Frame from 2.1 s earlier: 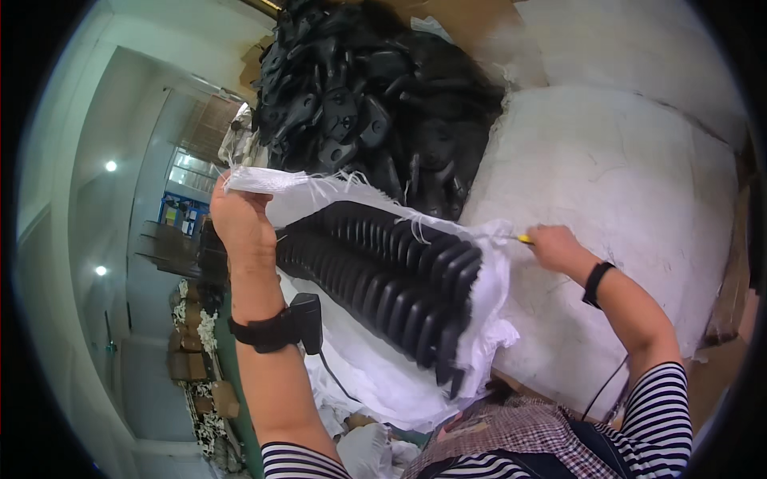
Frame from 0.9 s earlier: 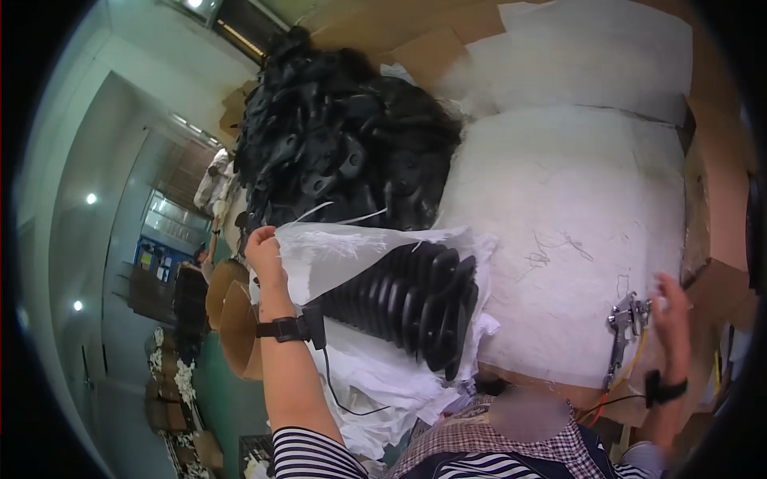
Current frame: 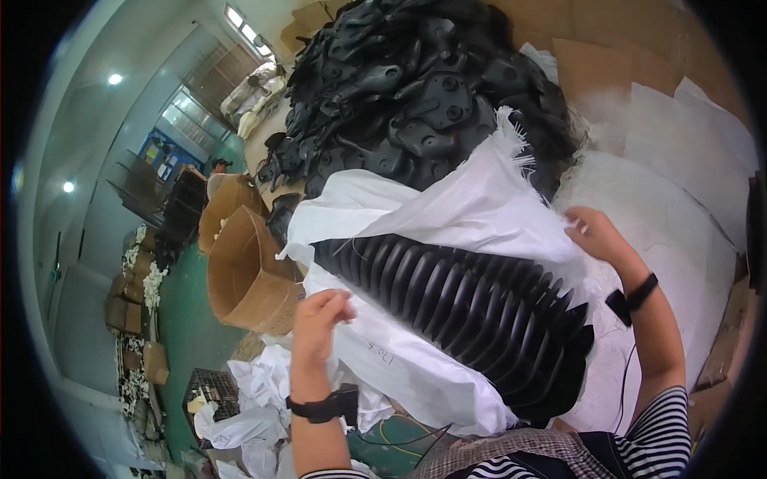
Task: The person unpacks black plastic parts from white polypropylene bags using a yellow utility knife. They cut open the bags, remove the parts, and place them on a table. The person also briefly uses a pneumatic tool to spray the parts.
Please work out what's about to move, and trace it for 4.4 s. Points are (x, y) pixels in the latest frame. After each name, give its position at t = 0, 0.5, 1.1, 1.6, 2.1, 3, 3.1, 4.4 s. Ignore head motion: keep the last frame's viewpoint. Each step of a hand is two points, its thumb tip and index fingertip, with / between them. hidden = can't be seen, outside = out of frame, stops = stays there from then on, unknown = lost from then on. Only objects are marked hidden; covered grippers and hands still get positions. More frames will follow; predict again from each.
white woven bag: (425, 305) (466, 230) stops
long stack of black plastic parts: (509, 329) (509, 329) (485, 319) (507, 332) (499, 331) (505, 331) (503, 334) (733, 271)
left hand: (339, 298)/(345, 297) (524, 342)/(521, 341) (462, 266)/(442, 247) (481, 302)/(450, 270) (478, 284)/(449, 271) (463, 324)/(443, 295) (456, 336)/(439, 298) (728, 285)/(715, 257)
right hand: (570, 233)/(566, 218) (540, 354)/(532, 337) (572, 349)/(575, 342) (562, 376)/(556, 373) (577, 354)/(553, 350) (587, 352)/(551, 355) (588, 354)/(552, 356) (696, 332)/(717, 336)

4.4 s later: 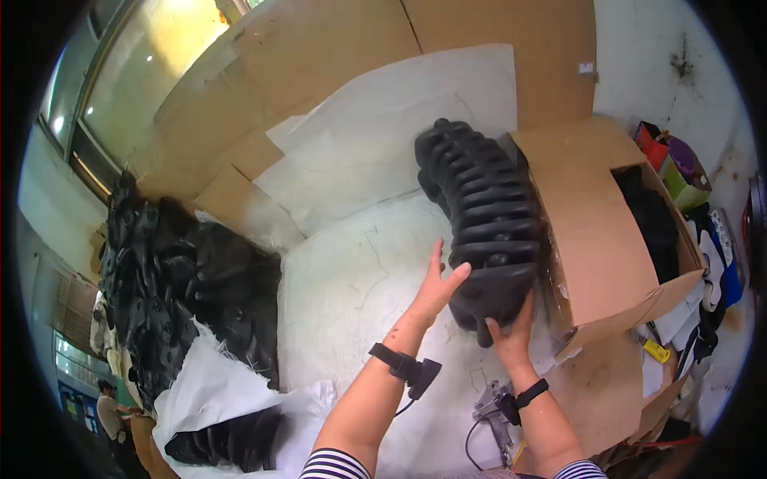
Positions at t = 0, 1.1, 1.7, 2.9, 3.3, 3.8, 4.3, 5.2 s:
white woven bag: (234, 401) (275, 449) (259, 436) stops
long stack of black plastic parts: (240, 441) (240, 441) (221, 436) (230, 435) (229, 438) (270, 438) (273, 431) (419, 239)
left hand: (465, 262)/(440, 242) (192, 457)/(191, 453) (180, 441)/(162, 440) (203, 429)/(187, 410) (203, 449)/(186, 443) (242, 458)/(221, 442) (244, 447)/(223, 433) (333, 264)/(306, 235)
right hand: (488, 321)/(530, 290) (286, 446)/(297, 443) (243, 418)/(262, 403) (230, 428)/(257, 423) (249, 441)/(259, 421) (300, 455)/(305, 432) (314, 429)/(302, 435) (419, 355)/(480, 302)

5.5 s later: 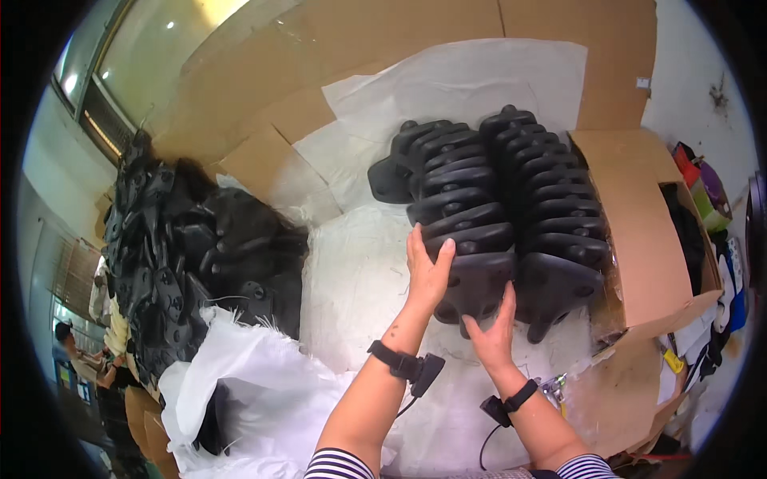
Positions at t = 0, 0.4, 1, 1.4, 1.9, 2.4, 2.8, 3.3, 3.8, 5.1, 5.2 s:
small stack of black plastic parts: (213, 425) (213, 425) (220, 440) (207, 441) (221, 441) outside (341, 453) (344, 220) (357, 214) stops
left hand: (449, 243)/(416, 227) (412, 277)/(392, 266) (217, 436)/(215, 429) (175, 425)/(160, 413) (202, 426)/(194, 415) outside/(231, 470) outside/(305, 446) (316, 256)/(314, 232) (353, 266)/(351, 257) outside outside
right hand: (469, 318)/(511, 283) (477, 323)/(508, 285) (283, 430)/(275, 417) (224, 430)/(240, 430) (224, 432)/(225, 425) (269, 474)/(280, 471) (372, 474)/(379, 443) (335, 308)/(371, 253) (369, 285)/(370, 257) outside outside

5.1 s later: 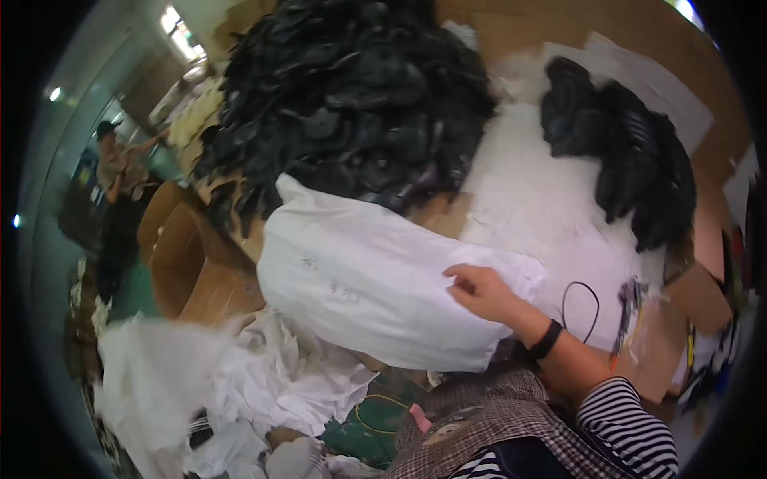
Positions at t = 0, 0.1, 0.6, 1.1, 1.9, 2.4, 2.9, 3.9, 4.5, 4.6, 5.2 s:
yellow utility knife: (692, 347) (692, 347) (692, 347) (677, 344) (530, 242) (326, 192) (309, 205) (452, 235) (539, 303) (539, 291) (553, 310)
white woven bag: (156, 383) (127, 391) hidden hidden hidden hidden hidden hidden hidden hidden hidden
white woven bag with handwriting: (383, 285) (383, 285) (383, 285) (383, 285) (386, 280) (377, 281) (358, 273) (385, 288) (394, 296) (391, 297) (403, 307)
left hand: (199, 390)/(200, 382) (254, 370)/(258, 364) (292, 362)/(297, 353) (343, 378)/(339, 376) (284, 232)/(279, 227) (292, 203)/(290, 203) (286, 198)/(284, 196) (398, 265)/(389, 262) (391, 323)/(386, 310) (443, 336)/(433, 323) (454, 343)/(453, 340)
right hand: (452, 292)/(448, 278) (457, 311)/(452, 298) (640, 302)/(641, 297) (677, 349)/(681, 343) (542, 232)/(527, 228) (348, 209)/(348, 203) (337, 215)/(339, 216) (470, 252)/(472, 246) (554, 312)/(555, 307) (547, 301)/(551, 293) (548, 314)/(548, 308)

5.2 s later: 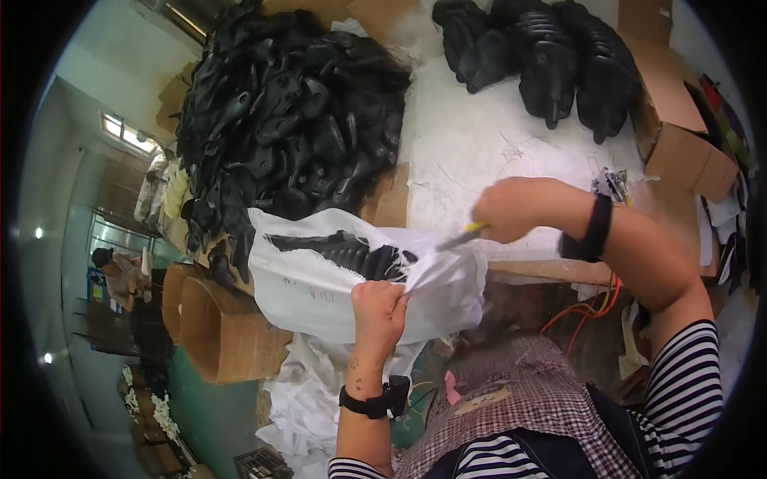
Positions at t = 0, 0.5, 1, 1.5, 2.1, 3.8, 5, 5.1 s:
yellow utility knife: (472, 229) (529, 214) (527, 262) (510, 294) (462, 304) (706, 225) stops
white woven bag with handwriting: (366, 281) (365, 280) (366, 285) (367, 274) (357, 291) (345, 315) stops
long stack of black plastic parts: (372, 260) (372, 260) (372, 260) (372, 260) (372, 260) (372, 260) (385, 210) (383, 208)
left hand: (407, 297)/(404, 293) (427, 313)/(420, 305) (421, 319)/(425, 313) (407, 303)/(405, 301) (379, 351)/(376, 350) (313, 393)/(296, 384) (352, 223)/(342, 236) (352, 217)/(345, 230)
right hand: (490, 238)/(494, 232) (552, 223)/(555, 215) (552, 262)/(552, 255) (524, 311)/(523, 297) (466, 322)/(467, 308) (639, 256)/(644, 240) (411, 205)/(438, 201) (410, 199)/(437, 194)

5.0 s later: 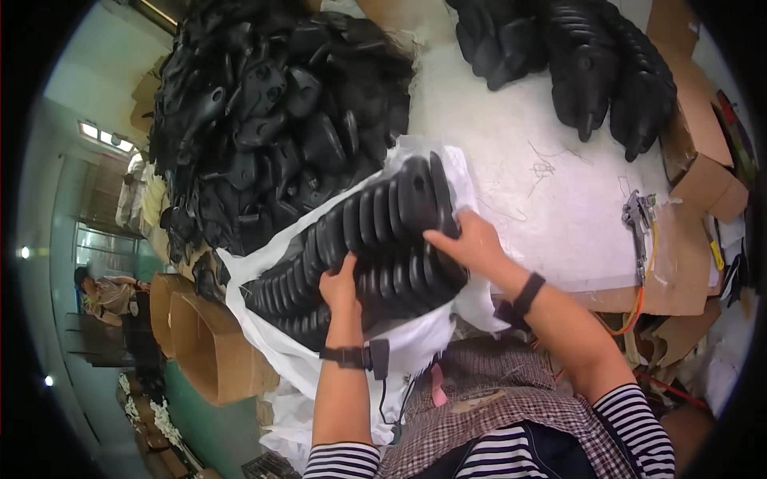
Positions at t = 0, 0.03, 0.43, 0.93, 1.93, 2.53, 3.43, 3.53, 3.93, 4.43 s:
long stack of black plastic parts: (395, 239) (393, 237) (421, 213) (426, 214) (415, 230) (436, 158) (519, 93) (519, 89) (520, 96) (515, 104)
left hand: (356, 255)/(343, 265) (355, 247)/(346, 258) (373, 230)/(355, 243) (378, 229)/(360, 247) (379, 255)/(349, 250) (374, 152)/(358, 115) (502, 78)/(474, 75) (525, 97)/(485, 74) (538, 119)/(507, 66) (451, 148)/(410, 127)
right hand: (434, 241)/(462, 231) (432, 233)/(460, 222) (451, 177)/(462, 178) (468, 178)/(491, 187) (459, 188)/(446, 207) (533, 202)/(528, 141) (561, 153)/(587, 131) (572, 135)/(594, 113) (602, 112)/(603, 113) (642, 224)/(651, 219)

